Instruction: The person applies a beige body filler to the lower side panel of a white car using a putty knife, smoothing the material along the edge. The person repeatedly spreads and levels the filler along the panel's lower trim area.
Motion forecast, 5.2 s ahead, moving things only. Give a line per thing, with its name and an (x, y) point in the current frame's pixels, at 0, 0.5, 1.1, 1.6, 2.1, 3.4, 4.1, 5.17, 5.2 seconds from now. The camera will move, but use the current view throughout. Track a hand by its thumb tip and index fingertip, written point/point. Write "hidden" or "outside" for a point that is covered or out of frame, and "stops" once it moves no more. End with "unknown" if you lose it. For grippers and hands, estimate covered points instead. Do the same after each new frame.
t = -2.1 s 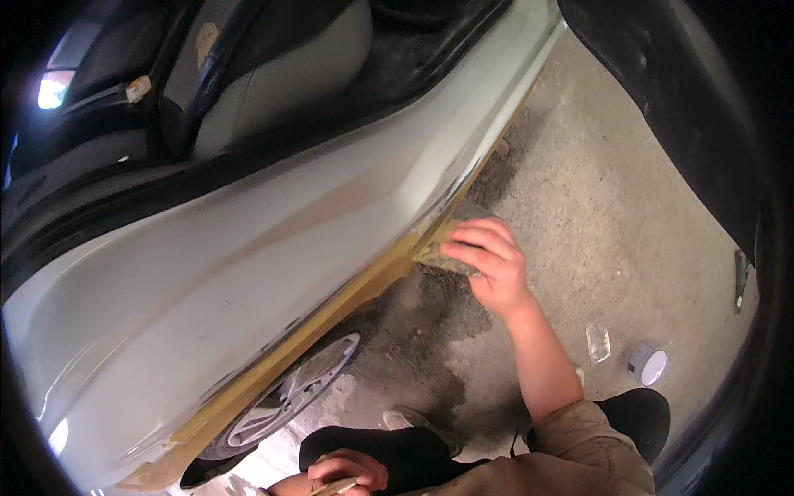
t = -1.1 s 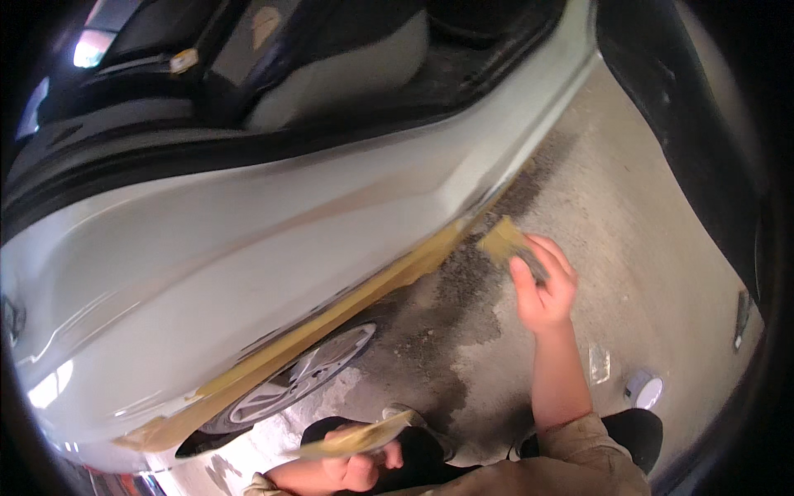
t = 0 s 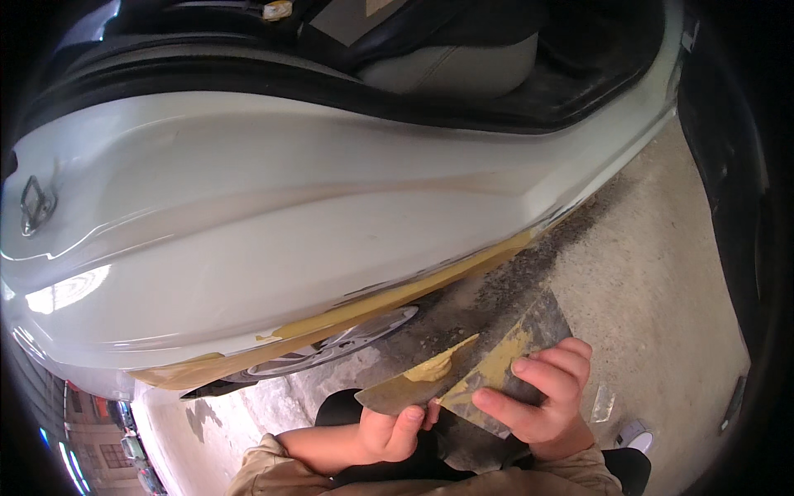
rectangular metal filler spreader: (511, 363) (501, 345) (588, 258) (568, 252) (557, 245) (554, 250) (563, 241) (594, 217) (593, 216)
wide putty knife with handle: (416, 379) (413, 370) (330, 413) (345, 413) (369, 429) (366, 430) (378, 428) (388, 421) (388, 422)
left hand: (413, 409)/(436, 392) (414, 405)/(428, 394) (385, 425)/(378, 430) (386, 426)/(373, 426) (386, 430)/(369, 425) (379, 435)/(355, 416) (383, 441)/(378, 426) (379, 435)/(392, 442) (379, 433)/(390, 442)
right hand: (487, 400)/(470, 402) (484, 377)/(462, 363) (587, 255)/(584, 237) (570, 261)/(562, 241) (569, 262)/(552, 240) (563, 261)/(545, 243) (568, 250)/(553, 233) (593, 234)/(576, 218) (592, 233)/(575, 217)

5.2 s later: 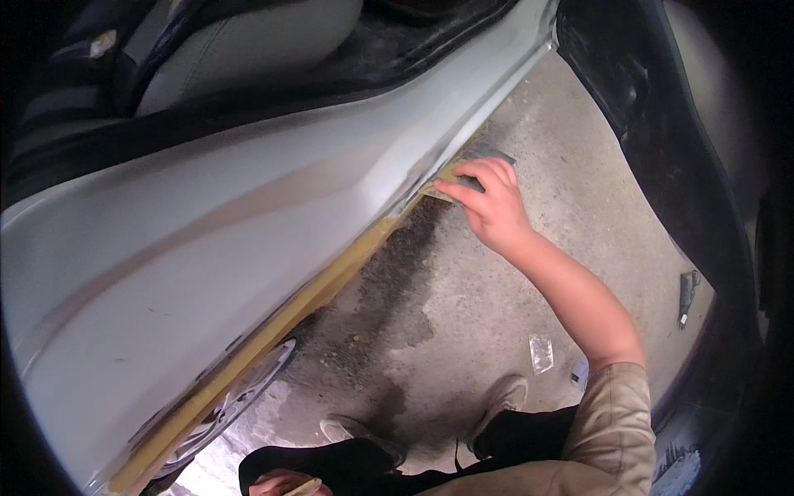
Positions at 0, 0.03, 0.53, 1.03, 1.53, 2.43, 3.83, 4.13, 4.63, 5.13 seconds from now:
rectangular metal filler spreader: (466, 179) (466, 178) (462, 180) (475, 157) (479, 172) (472, 222) (450, 319) (466, 362) (452, 390) (439, 413)
wide putty knife with handle: (305, 487) (306, 487) (305, 490) (305, 490) (302, 487) (311, 486) (313, 488) (363, 450) (372, 440) (351, 432)
left hand: outside outside (290, 495)/outside outside outside/(315, 495) outside outside/(324, 490) (353, 484)/(368, 480) (350, 471)/(369, 481) (342, 469)/(362, 479)
right hand: (470, 198)/(443, 186) (469, 197)/(442, 185) (467, 196)/(439, 184) (477, 181)/(452, 173) (480, 188)/(454, 180) (470, 219)/(451, 159) (461, 316)/(417, 244) (470, 362)/(457, 283) (475, 418)/(427, 416) (470, 419)/(406, 432)

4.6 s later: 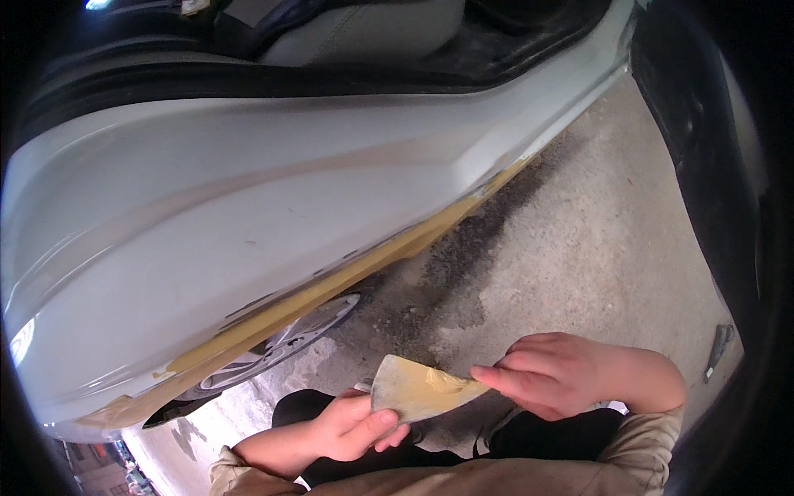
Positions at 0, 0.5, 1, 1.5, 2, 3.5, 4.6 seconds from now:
rectangular metal filler spreader: (502, 349) (485, 372) (489, 390) (523, 311) (516, 264) (516, 264) (484, 304)
wide putty knife with handle: (418, 388) (402, 376) (396, 374) (374, 392) (351, 402) (349, 408) (354, 405)
left hand: (391, 412)/(402, 429) (386, 408)/(396, 426) (377, 407)/(393, 425) (352, 419)/(378, 414) (349, 423)/(338, 448) (348, 428)/(339, 448) (350, 427)/(352, 446)
right hand: (513, 385)/(477, 366) (508, 387)/(455, 380) (510, 387)/(454, 364) (527, 297)/(497, 234) (509, 244)/(503, 184) (503, 243)/(499, 180) (470, 286)/(456, 208)

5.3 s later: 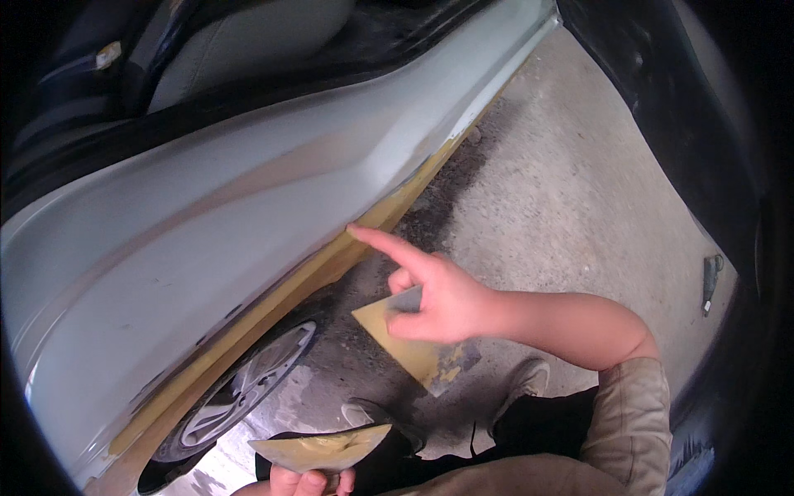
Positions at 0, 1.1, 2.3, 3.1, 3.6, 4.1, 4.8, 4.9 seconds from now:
rectangular metal filler spreader: (417, 339) (385, 379) (321, 428) (231, 484) (340, 467) (451, 422) (444, 342) (443, 334)
wide putty knife with handle: (320, 448) (338, 451) (355, 475) (344, 490) outside (382, 437) (375, 473) (338, 467)
left hand: (315, 476)/(331, 488) (325, 480)/(342, 488) outside/(369, 468) outside/(373, 494) outside (357, 469)/(392, 466) outside/(393, 483) (320, 495)/(370, 491)
right hand: (397, 319)/(360, 228) (371, 362)/(323, 260) (319, 420)/(225, 342) (259, 478)/(131, 423) (287, 482)/(177, 489) (437, 445)/(374, 405) (436, 447)/(391, 477) (432, 428)/(380, 445)

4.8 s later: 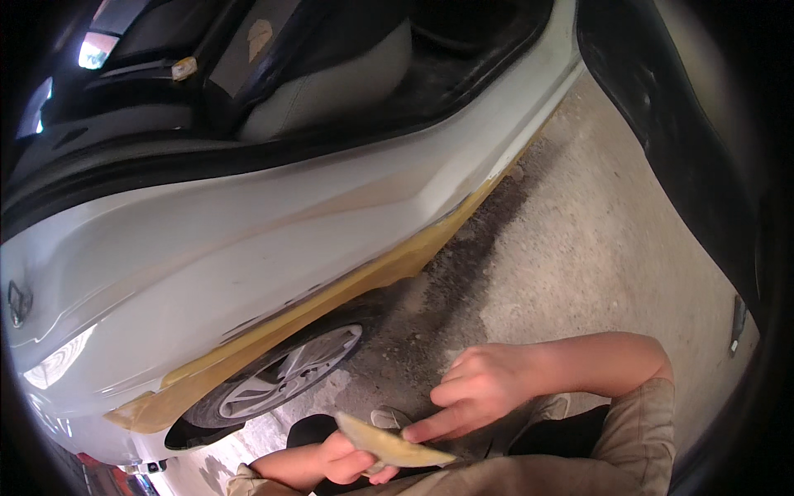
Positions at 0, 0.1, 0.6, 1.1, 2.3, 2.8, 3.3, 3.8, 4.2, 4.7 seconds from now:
rectangular metal filler spreader: (464, 343) (465, 338) (468, 314) (450, 328) (440, 339) (418, 368) (419, 360) (421, 363) (407, 365) hidden
wide putty knife with handle: (388, 445) (359, 434) (339, 444) (339, 447) (347, 454) (347, 455) (351, 456) (356, 454) (354, 450) (367, 446)
left hand: (359, 461)/(401, 460) (338, 451)/(380, 465) (325, 448)/(368, 463) (331, 451)/(364, 459) (335, 458)/(362, 457) (336, 464)/(362, 461) (338, 468)/(366, 459) (340, 462)/(365, 470) (335, 454)/(364, 468) (347, 459)/(375, 464)
right hand: (444, 432)/(399, 439) (445, 418)/(397, 416) (435, 295)/(444, 221) (417, 321)/(408, 240) (406, 324)/(418, 235) (385, 369)/(373, 271) (382, 348)/(394, 252) (384, 354)/(388, 255) (379, 366)/(368, 267) (389, 318)/(312, 312)

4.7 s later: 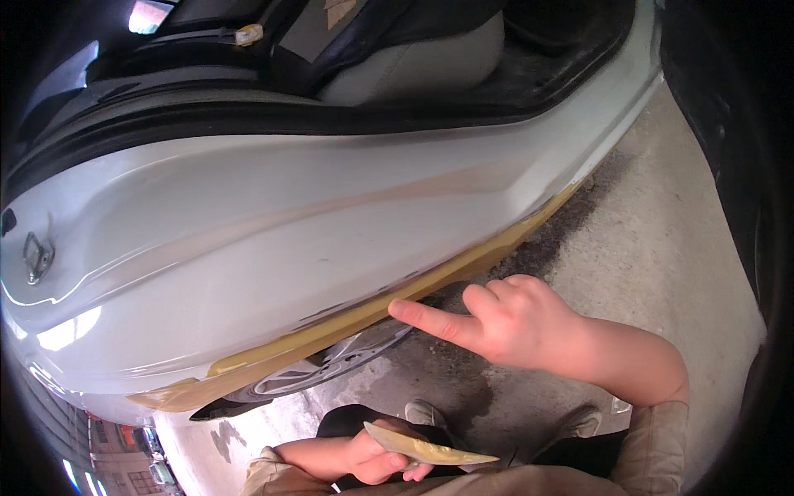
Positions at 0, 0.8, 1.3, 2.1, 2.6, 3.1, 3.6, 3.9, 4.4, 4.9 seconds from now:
rectangular metal filler spreader: hidden hidden (506, 350) (438, 352) (441, 368) (444, 384) (531, 451) (525, 430) (516, 404) (513, 400)
wide putty knife with handle: (424, 449) (421, 449) (415, 445) (420, 442) (422, 441) (442, 444) (463, 414) (463, 421) (438, 379) (438, 379)
left hand: (403, 462)/(427, 467) (397, 466)/(425, 464) (395, 460)/(424, 463) (395, 458)/(423, 465) (397, 459)/(429, 463) (417, 461)/(448, 461) (424, 431)/(471, 440) (422, 435)/(469, 446) (411, 416)/(454, 404) (425, 419)/(445, 391)
right hand: (473, 316)/(398, 301) (484, 305)/(425, 270) (473, 342)/(464, 258) (436, 358)/(388, 296) (436, 324)/(351, 309) (446, 375)/(388, 346) (497, 451)/(464, 395) (503, 446)/(467, 408) (516, 407)/(498, 390) (511, 406)/(492, 361)

